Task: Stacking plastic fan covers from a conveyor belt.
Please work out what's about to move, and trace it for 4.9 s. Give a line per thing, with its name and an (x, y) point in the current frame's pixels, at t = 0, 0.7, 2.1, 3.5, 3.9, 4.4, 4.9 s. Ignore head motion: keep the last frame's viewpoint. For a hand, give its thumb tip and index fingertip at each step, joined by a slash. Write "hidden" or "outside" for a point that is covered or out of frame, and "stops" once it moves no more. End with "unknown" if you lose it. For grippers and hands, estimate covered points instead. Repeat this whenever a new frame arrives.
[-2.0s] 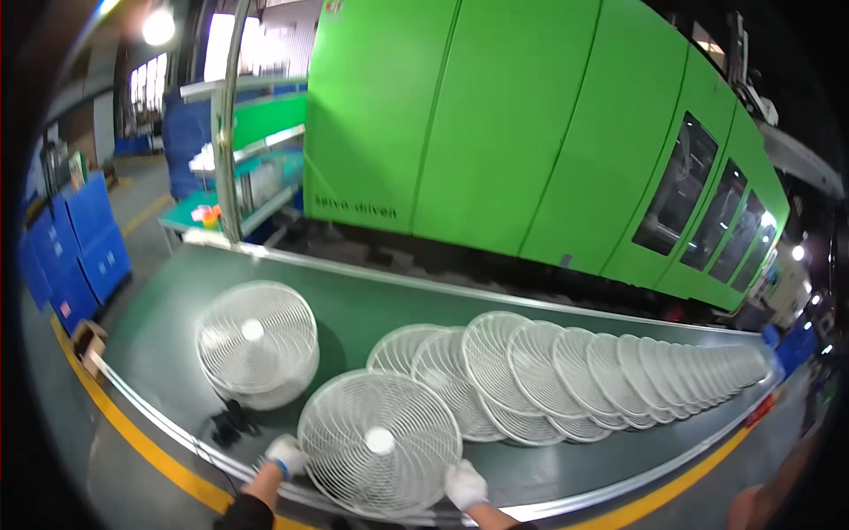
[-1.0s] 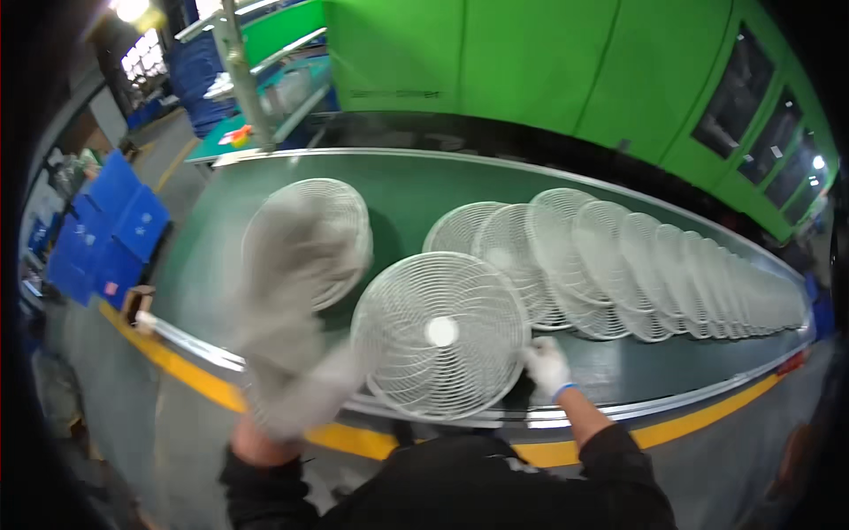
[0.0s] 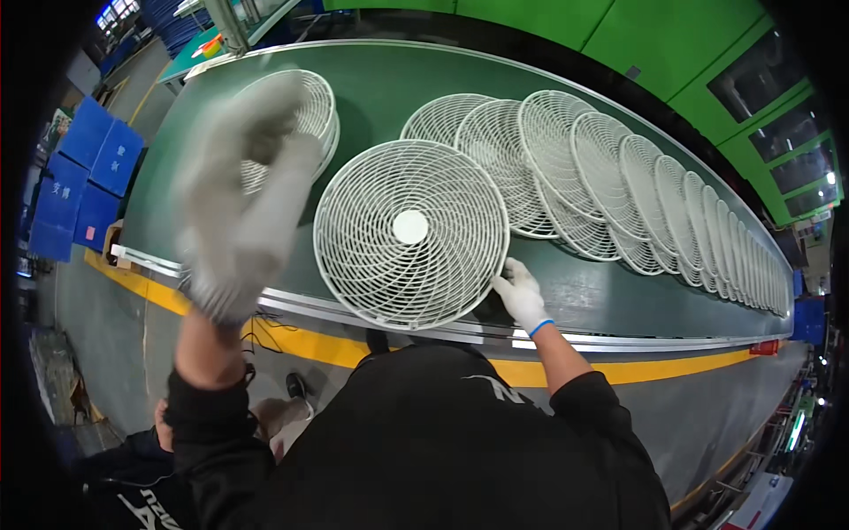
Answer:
white round fan cover pair: (411, 231) (415, 231) (417, 232) (422, 232) (420, 232) (425, 231) (420, 214)
left hand: (296, 163)/(288, 108) (322, 250)/(320, 238) (325, 258)/(320, 241) (331, 255)/(330, 252) (332, 257)/(332, 255) (335, 252)/(322, 235) (315, 217)/(326, 217)
right hand: (493, 275)/(499, 260) (495, 278)/(504, 250) (499, 280)/(505, 261) (505, 267)/(512, 275) (503, 266)/(510, 275) (526, 256)/(530, 250) (528, 234)/(539, 210)

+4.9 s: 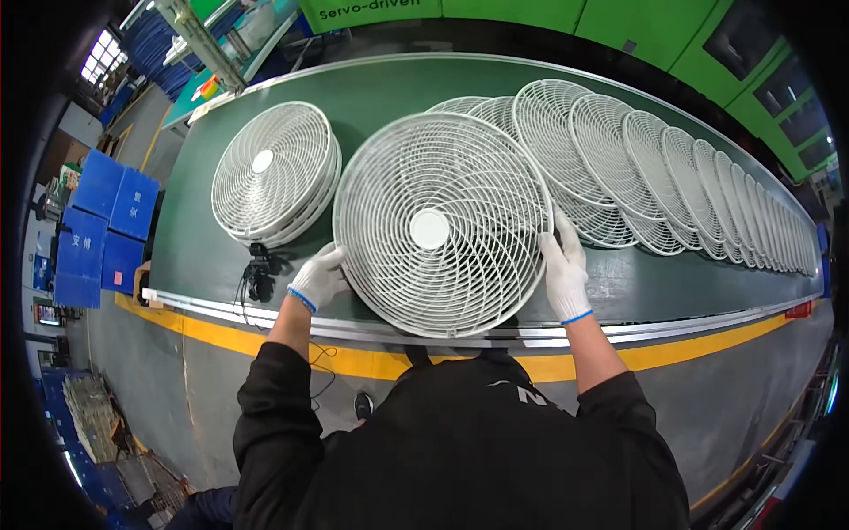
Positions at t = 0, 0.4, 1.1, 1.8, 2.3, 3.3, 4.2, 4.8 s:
white round fan cover pair: (438, 228) (445, 195) (453, 206) (456, 219) (481, 219) (452, 200) stops
left hand: (338, 242)/(350, 240) (298, 174)/(310, 142) (333, 162)/(345, 143) (423, 177)/(441, 134) (369, 208)/(371, 181) (362, 208)/(371, 208) (377, 230)/(389, 232) (377, 225)/(387, 231)
right hand: (545, 236)/(555, 209) (569, 232)/(582, 196) (581, 217)/(586, 198) (556, 205)/(565, 178) (600, 231)/(603, 207) (537, 224)/(524, 220) (527, 245)/(521, 240) (521, 253)/(521, 248)

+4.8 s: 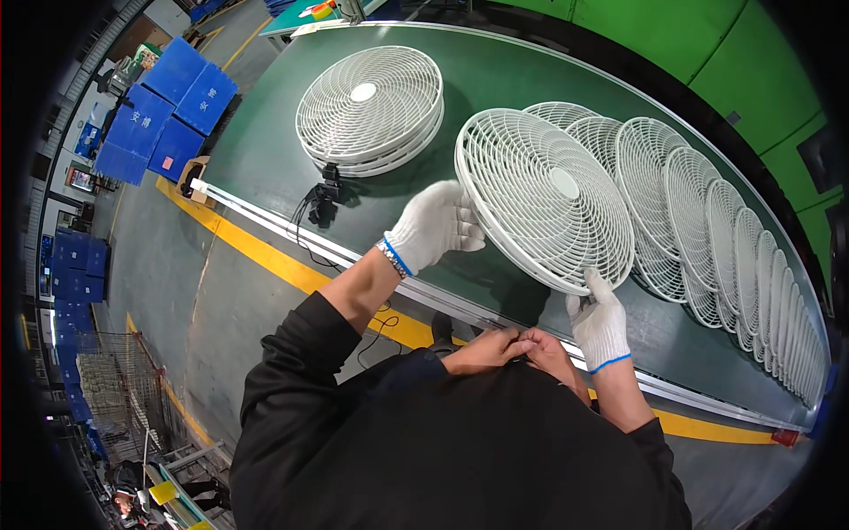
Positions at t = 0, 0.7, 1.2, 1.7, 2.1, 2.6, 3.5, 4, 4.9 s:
white round fan cover pair: (548, 199) (554, 201) (558, 227) (548, 237) (553, 242) (561, 244) (584, 249) (476, 156) (355, 93)
left hand: (471, 192)/(478, 202) (488, 191)/(489, 210) (496, 237)/(500, 251) (447, 256)/(458, 259) (441, 273)/(455, 263) (433, 225)/(442, 206) (525, 232)/(539, 190) (380, 127)/(386, 130) (327, 141)/(318, 151)
right hand: (590, 269)/(590, 265) (572, 265)/(549, 267) (541, 276)/(521, 279) (581, 299)/(572, 295) (616, 291)/(623, 264) (661, 281)/(656, 265) (664, 275)/(671, 252) (634, 280)/(649, 260) (526, 349)/(531, 344)

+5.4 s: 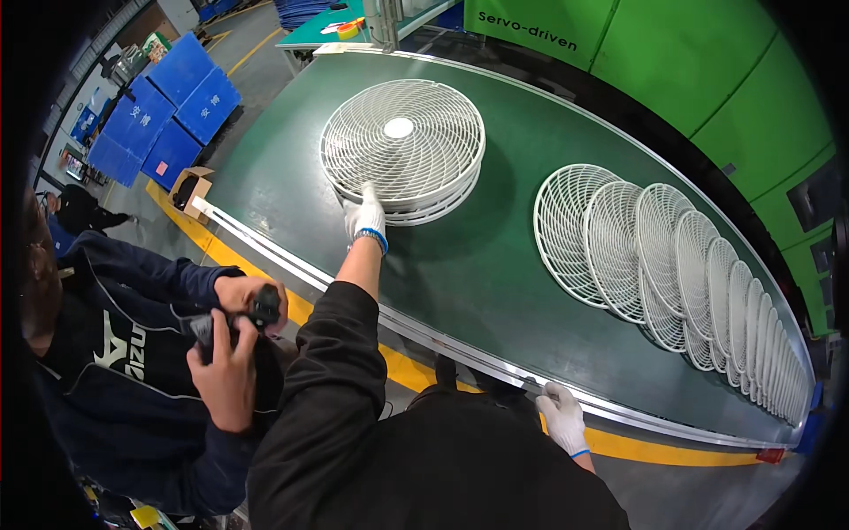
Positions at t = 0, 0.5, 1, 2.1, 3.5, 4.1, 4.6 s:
left hand: (369, 186)/(352, 197) (481, 312)/(467, 286) (486, 336)/(470, 309) (449, 280)/(433, 264) (430, 261)/(414, 251) (421, 265)/(409, 254) (436, 291)/(424, 281)
right hand: (542, 397)/(548, 390) (582, 375)/(581, 368) (593, 334)/(589, 344) (595, 332)/(590, 339) stops

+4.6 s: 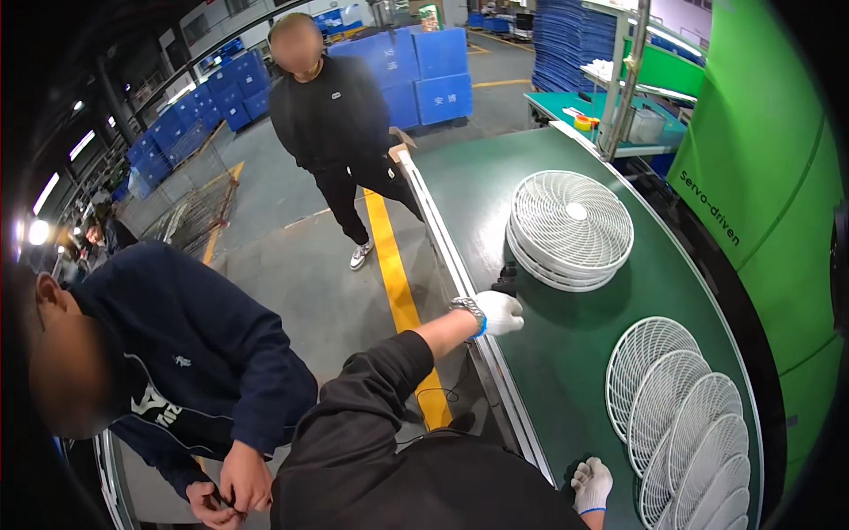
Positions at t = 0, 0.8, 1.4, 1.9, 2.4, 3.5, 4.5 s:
white round fan cover: (646, 375) (646, 375) (646, 375) (646, 375) (679, 365) (573, 374) (595, 369)
white round fan cover: (666, 409) (666, 409) (666, 409) (667, 397) (724, 385) (629, 393) (603, 406)
left hand: (520, 322)/(515, 315) (514, 335)/(528, 327) (468, 356)/(476, 353) (575, 366)/(582, 371) (646, 344)/(648, 340) (546, 316)/(545, 327) (601, 390)/(608, 375)
right hand: (595, 458)/(591, 462) (596, 464)/(592, 467) (624, 459)/(646, 442) (618, 436)/(638, 418) (696, 433)/(707, 424) (575, 407)/(595, 392) (632, 521)/(629, 515)

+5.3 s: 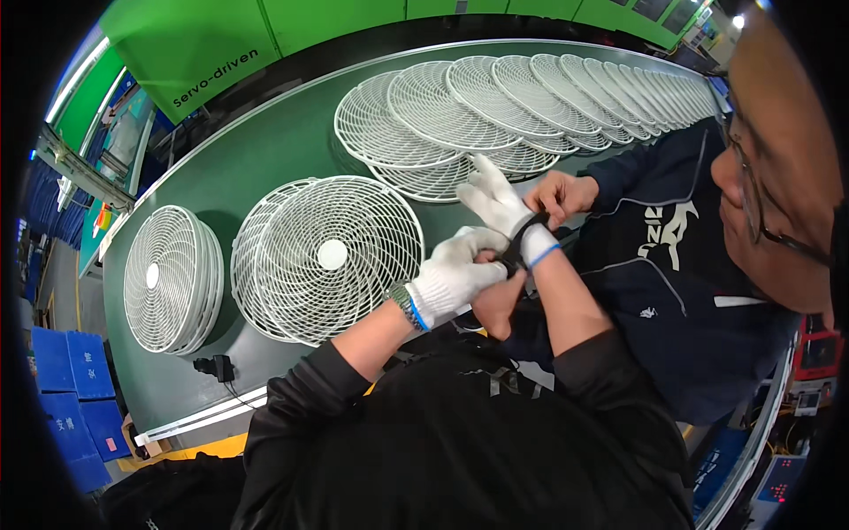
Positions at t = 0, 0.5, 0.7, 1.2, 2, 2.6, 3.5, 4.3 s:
left hand: (499, 265)/(498, 245) (478, 259)/(477, 243) (396, 281)/(394, 270) (342, 323)/(344, 315) (316, 316)/(316, 307) (273, 339)/(251, 340) (281, 333)/(270, 333) (282, 333)/(282, 335)
right hand: (468, 183)/(470, 162) (445, 201)/(444, 189) (450, 192)/(444, 191) (481, 162)/(473, 165) (462, 189)/(459, 182) (461, 177)/(458, 172) (460, 183)/(456, 175) (462, 186)/(460, 177)

